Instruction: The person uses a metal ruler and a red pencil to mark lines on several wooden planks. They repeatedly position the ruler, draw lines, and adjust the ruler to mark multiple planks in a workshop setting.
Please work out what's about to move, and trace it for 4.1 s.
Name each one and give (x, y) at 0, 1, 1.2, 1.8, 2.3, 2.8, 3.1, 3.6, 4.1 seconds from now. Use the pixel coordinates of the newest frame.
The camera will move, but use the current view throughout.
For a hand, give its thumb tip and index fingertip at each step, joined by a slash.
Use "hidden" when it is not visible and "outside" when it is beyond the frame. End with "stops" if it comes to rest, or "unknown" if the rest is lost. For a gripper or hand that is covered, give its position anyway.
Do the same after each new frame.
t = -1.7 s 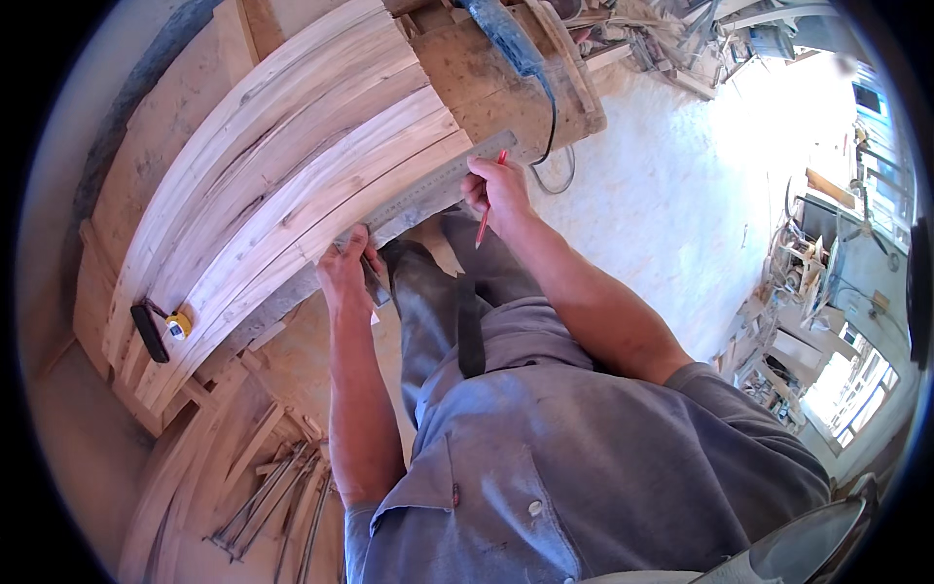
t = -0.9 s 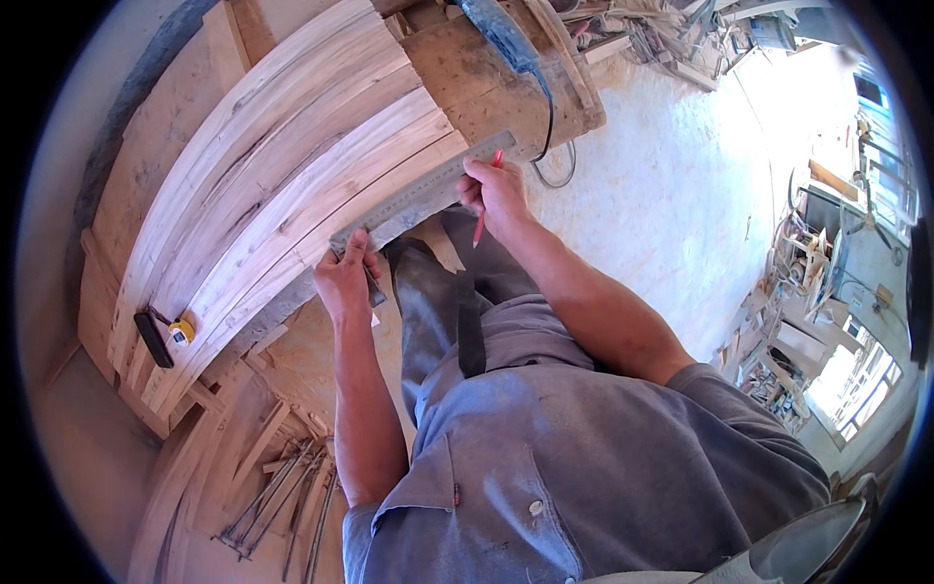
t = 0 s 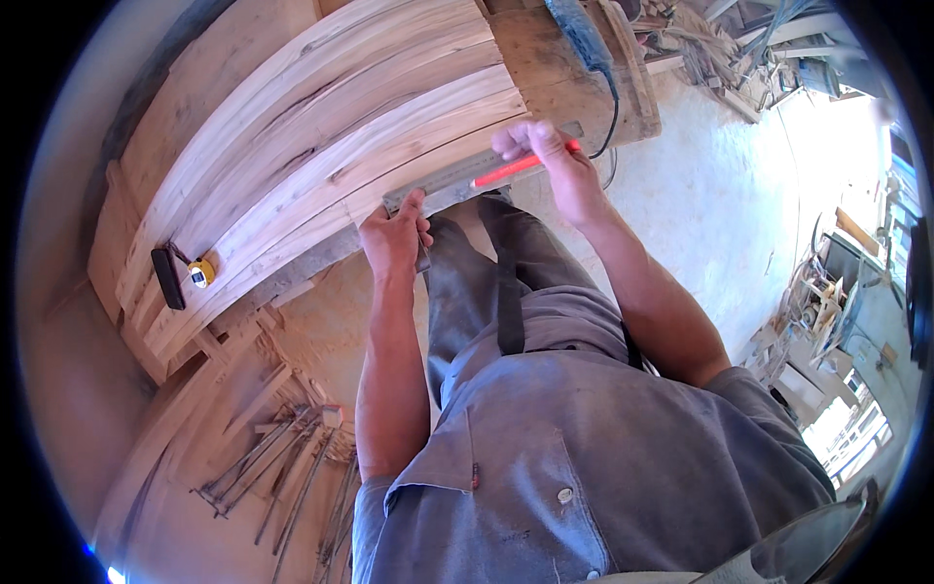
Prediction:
metal L-shaped ruler (try square): (474, 166) (457, 183) (446, 188) (444, 185) (446, 181) (445, 182) (457, 176) (475, 167) (480, 165)
red pencil: (522, 164) (574, 145) (564, 147) (558, 148) (557, 147) (556, 147) (571, 140) (596, 130) (604, 130)
left hand: (417, 191)/(416, 215) (392, 212)/(391, 237) (376, 217)/(376, 240) (376, 215)/(376, 237) (376, 213)/(375, 238) (376, 212)/(375, 237) (390, 208)/(387, 233) (409, 196)/(409, 217) (416, 193)/(416, 212)
right hand: (543, 125)/(500, 138) (551, 142)/(554, 120) (539, 144)/(547, 122) (544, 143)/(544, 123) (543, 143)/(542, 123) (544, 143)/(542, 124) (541, 136)/(552, 115) (561, 125)/(576, 107) (567, 124)/(584, 106)

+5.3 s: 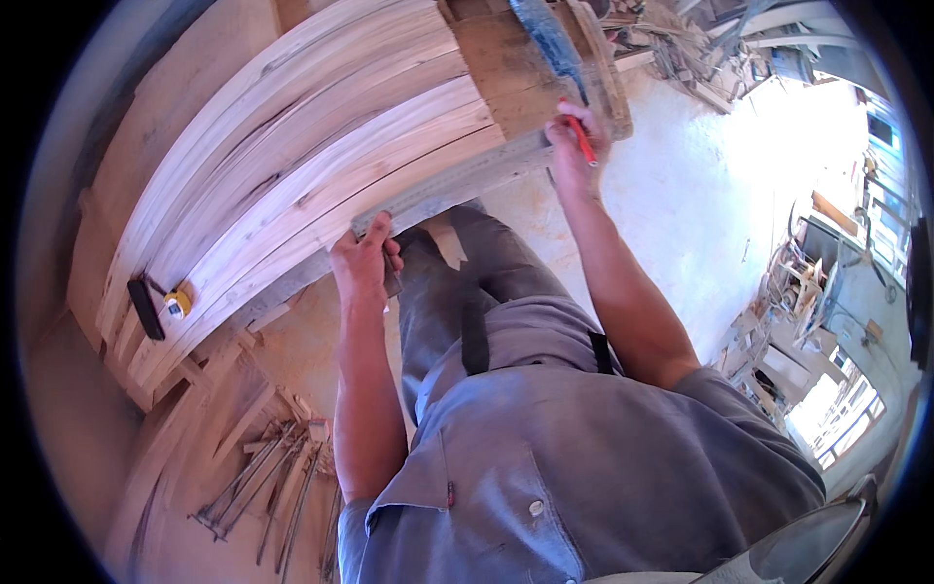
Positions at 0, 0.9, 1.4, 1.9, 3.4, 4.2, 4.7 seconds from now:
red pencil: (578, 134) (441, 165) (432, 168) (430, 165) stops
right hand: (546, 124)/(557, 108) (401, 189)/(402, 192) (396, 191)/(397, 194) (396, 189)/(396, 192) (390, 188)/(391, 187) stops

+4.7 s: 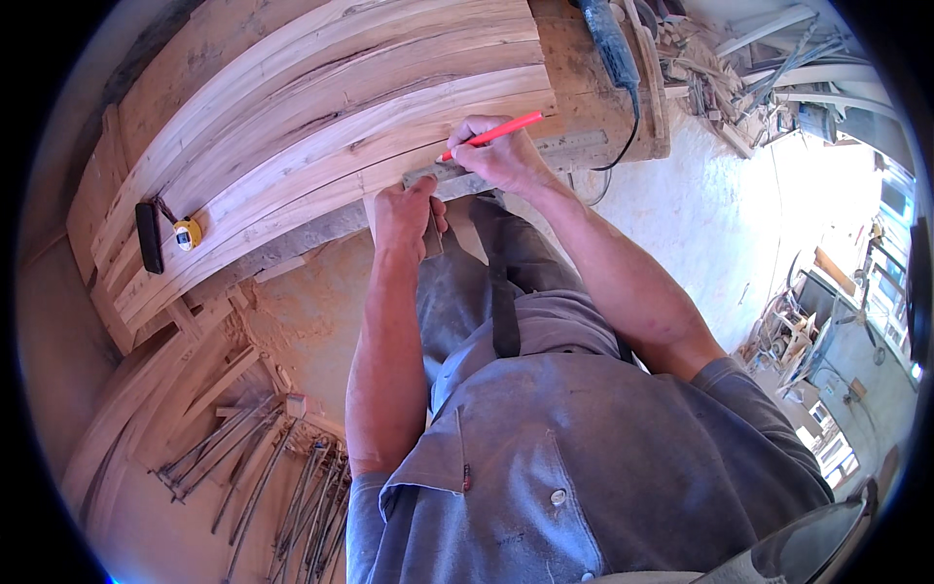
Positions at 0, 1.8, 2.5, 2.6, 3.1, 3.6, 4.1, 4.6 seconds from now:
metal L-shaped ruler (try square): (496, 153) (500, 159) (499, 158) (497, 157) (495, 158) (494, 156) (495, 156) (342, 67)
red pencil: (489, 136) (589, 161) (589, 159) (587, 158) (592, 158) (593, 156) (594, 155) (592, 196)
left hand: (430, 176)/(434, 198) (425, 179)/(426, 200) (423, 178)/(425, 195) (420, 179)/(422, 195) (427, 177)/(427, 187) (427, 177)/(428, 188) (428, 177)/(428, 189) (306, 129)/(322, 147)
right hand: (454, 152)/(452, 151) (574, 155)/(576, 134) (570, 155)/(573, 132) (568, 156)/(572, 133) (570, 153)/(574, 130) (569, 154)/(576, 130) (570, 155)/(576, 130) (575, 180)/(581, 160)

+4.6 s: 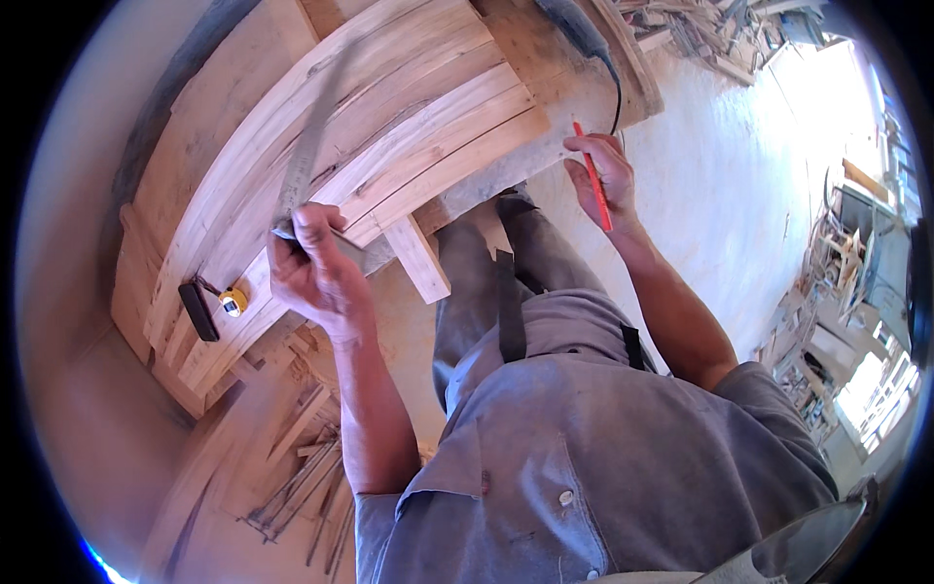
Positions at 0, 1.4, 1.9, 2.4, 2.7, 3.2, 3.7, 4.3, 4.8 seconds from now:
metal L-shaped ruler (try square): (312, 139) (389, 135) (387, 134) (387, 133) (386, 132) (386, 133) (386, 132) (386, 137) (377, 191)
red pencil: (593, 175) (500, 249) (495, 251) (479, 243) (482, 232) (467, 221) (457, 212) (494, 262) (493, 226)
left hand: (300, 204)/(321, 210) (417, 233)/(421, 206) (418, 234)/(421, 208) (417, 234)/(420, 205) (414, 232)/(421, 207) (416, 231)/(421, 205) (414, 231)/(423, 206) (418, 233)/(415, 207) (368, 291)/(366, 281)
right hand: (573, 163)/(571, 143) (477, 241)/(477, 224) (469, 239)/(469, 221) (458, 236)/(458, 227) (462, 225)/(465, 208) (450, 219)/(453, 202) (442, 208)/(446, 193) (481, 256)/(489, 257) (472, 229)/(480, 238)

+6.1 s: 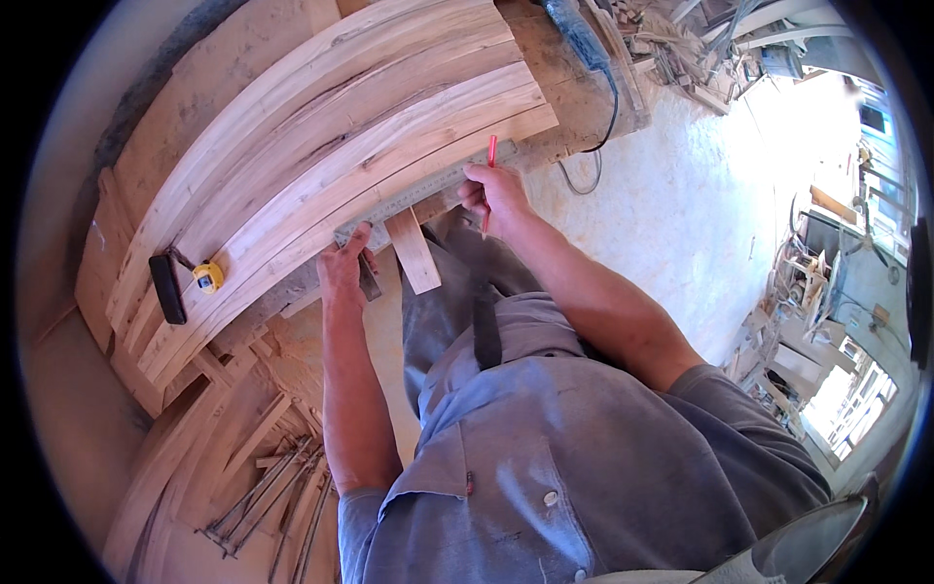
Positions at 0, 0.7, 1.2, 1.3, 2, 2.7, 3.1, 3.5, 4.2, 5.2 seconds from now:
red pencil: (489, 185) (490, 186) (488, 186) (490, 187) (490, 186) (517, 188) (505, 184) (495, 180) (495, 180) (517, 164)
right hand: (467, 166)/(467, 179) (468, 166)/(467, 178) (466, 164)/(467, 181) (467, 164)/(468, 180) (467, 166)/(468, 179) (493, 168)/(479, 179) (480, 161)/(474, 181) (471, 156)/(468, 174) (472, 154)/(467, 173) (494, 140)/(478, 157)

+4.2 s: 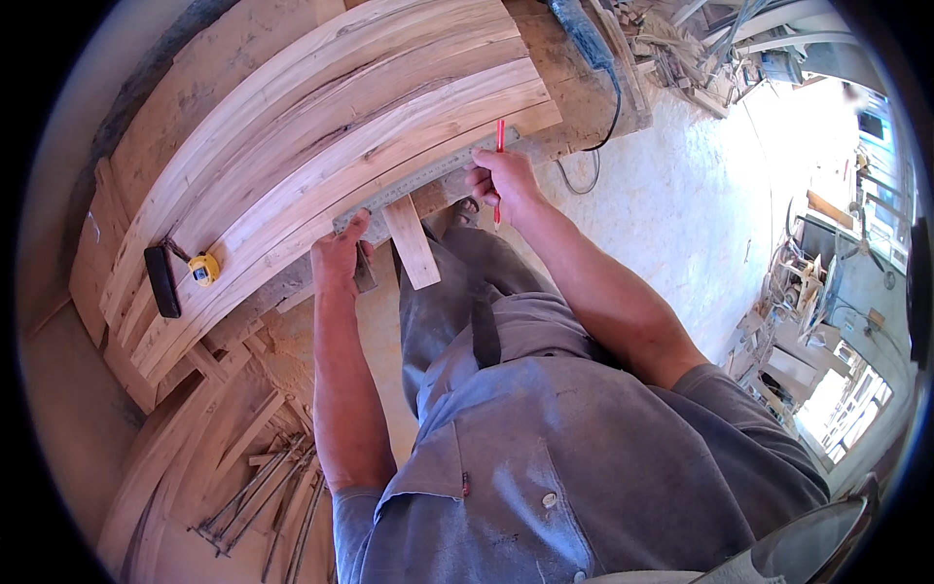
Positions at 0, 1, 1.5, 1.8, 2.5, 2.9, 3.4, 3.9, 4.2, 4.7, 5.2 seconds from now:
red pencil: (498, 175) (521, 159) (516, 113) (483, 125) (478, 125) (476, 127) (477, 126) (480, 120) (482, 119) (489, 113) (490, 111)
right hand: (475, 149)/(469, 168) (499, 135)/(482, 151) (497, 92)/(472, 111) (450, 124)/(450, 140) (447, 141)/(450, 146) (447, 141)/(448, 145) (445, 141)/(449, 145) (448, 133)/(450, 139) (450, 135)/(449, 136) (460, 126)/(458, 123) (460, 122)/(461, 118)

